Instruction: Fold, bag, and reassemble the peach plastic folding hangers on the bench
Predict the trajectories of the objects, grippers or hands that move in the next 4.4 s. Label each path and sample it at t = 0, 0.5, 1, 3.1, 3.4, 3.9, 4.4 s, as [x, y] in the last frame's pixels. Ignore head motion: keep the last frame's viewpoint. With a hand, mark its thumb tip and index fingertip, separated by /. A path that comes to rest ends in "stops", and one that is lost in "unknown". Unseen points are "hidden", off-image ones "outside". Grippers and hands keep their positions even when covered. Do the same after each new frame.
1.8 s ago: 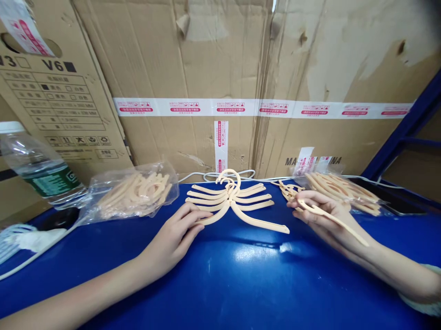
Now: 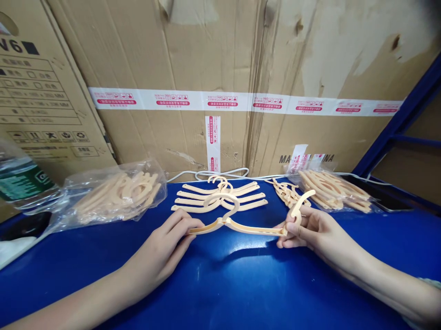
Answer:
peach folding hanger: [225, 221] [225, 214] [224, 227] [216, 240] stops
peach hanger extension arm: [298, 207] [302, 206] [303, 199] hidden [294, 232] stops
left hand: [190, 231]/[206, 229] [192, 234]/[209, 231] [184, 240]/[192, 246] [170, 256]/[185, 255] [169, 255]/[184, 253] [170, 253]/[183, 251] [170, 252]/[182, 249]
right hand: [283, 223]/[291, 227] [283, 221]/[291, 225] [301, 201]/[296, 202] unknown

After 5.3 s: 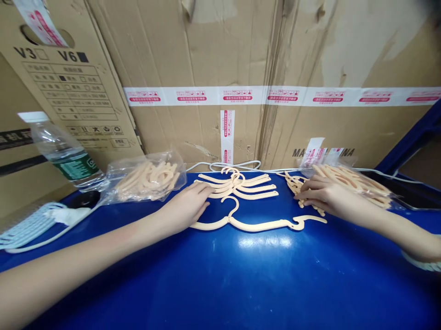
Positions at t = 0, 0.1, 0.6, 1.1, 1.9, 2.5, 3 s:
peach folding hanger: [233, 191] [233, 190] [235, 183] [232, 192] [233, 205] [235, 211] [236, 196]
peach hanger extension arm: hidden [301, 191] [322, 176] [292, 182] [310, 200] [310, 201] [318, 195]
left hand: [207, 202]/[215, 195] [207, 199]/[214, 196] [210, 194]/[212, 196] [202, 212]/[209, 208] [201, 213]/[213, 210] [204, 217]/[216, 213] [207, 219]/[217, 213]
right hand: [303, 199]/[293, 202] [303, 198]/[294, 199] [334, 169]/[321, 172] [305, 193]/[300, 190] [298, 211]/[296, 212] [293, 216]/[297, 221] [296, 205]/[297, 207]

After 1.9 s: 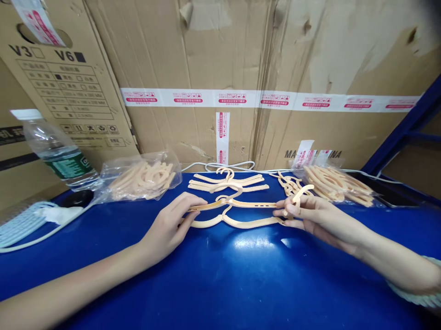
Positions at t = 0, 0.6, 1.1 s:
peach folding hanger: [226, 202] [228, 208] [230, 193]

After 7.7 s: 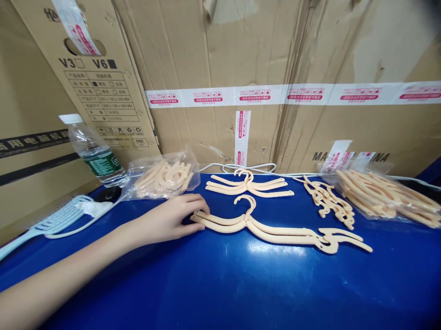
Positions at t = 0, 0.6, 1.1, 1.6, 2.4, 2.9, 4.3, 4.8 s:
peach folding hanger: [247, 188] [246, 188] [247, 180] [241, 197] [247, 209] [246, 208] [251, 222] [245, 200]
peach hanger extension arm: hidden hidden hidden [328, 209] [336, 205] [342, 202] [351, 215] [355, 211]
left hand: [203, 224]/[208, 219] [224, 196]/[229, 194] [222, 190]/[224, 190] [213, 215]/[215, 213] [219, 224]/[224, 219] [220, 223]/[224, 219] [221, 228]/[232, 228] [221, 226]/[225, 224]

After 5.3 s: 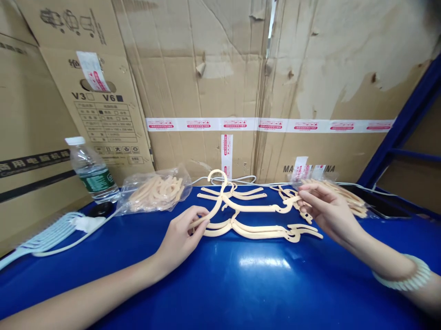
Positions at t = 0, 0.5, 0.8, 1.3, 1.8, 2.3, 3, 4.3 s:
peach folding hanger: [222, 196] [231, 223] [230, 236] [229, 238] [230, 237] [229, 233] [230, 232] [229, 226]
peach hanger extension arm: [293, 201] [302, 237] [303, 242] [303, 244] [302, 243] [300, 240] [297, 232] [297, 232]
left hand: [207, 220]/[210, 218] [206, 237]/[214, 236] [203, 242]/[206, 249] [199, 249]/[202, 256] [204, 245]/[204, 251] [205, 243]/[203, 251] [206, 245]/[215, 238] [199, 230]/[207, 225]
right hand: [300, 195]/[301, 192] [306, 233]/[311, 237] [310, 239]/[312, 241] [312, 240]/[310, 244] [313, 239]/[311, 243] [308, 237]/[307, 239] [291, 208]/[297, 213] [294, 193]/[296, 201]

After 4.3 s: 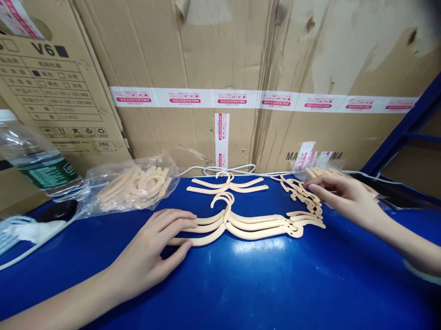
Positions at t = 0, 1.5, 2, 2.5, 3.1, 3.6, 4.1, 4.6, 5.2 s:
peach folding hanger: [227, 218] [227, 218] [227, 218] [227, 218] [228, 219] [228, 217] [227, 227] stops
peach folding hanger: [227, 187] [227, 187] [227, 187] [227, 187] [227, 187] [227, 187] [228, 187] [225, 177] [224, 223]
peach hanger extension arm: [302, 225] [302, 225] [302, 225] [302, 225] [316, 249] [298, 218] [301, 222] [301, 222] hidden
peach hanger extension arm: hidden hidden hidden hidden hidden hidden [286, 182] [306, 170] [291, 194]
left hand: [186, 237]/[197, 229] [188, 235]/[197, 224] [192, 229]/[200, 218] [201, 242]/[213, 218] [201, 242]/[212, 221] [201, 238]/[212, 219] [206, 198]/[214, 190] [207, 189]/[208, 188] [201, 250]/[213, 245]
right hand: [308, 186]/[307, 194] [326, 207]/[302, 206] [302, 195]/[297, 199] [288, 184]/[285, 189] [301, 250]/[272, 212] [292, 214]/[279, 206] [283, 187]/[281, 190] [317, 166]/[313, 164] [294, 227]/[290, 212]

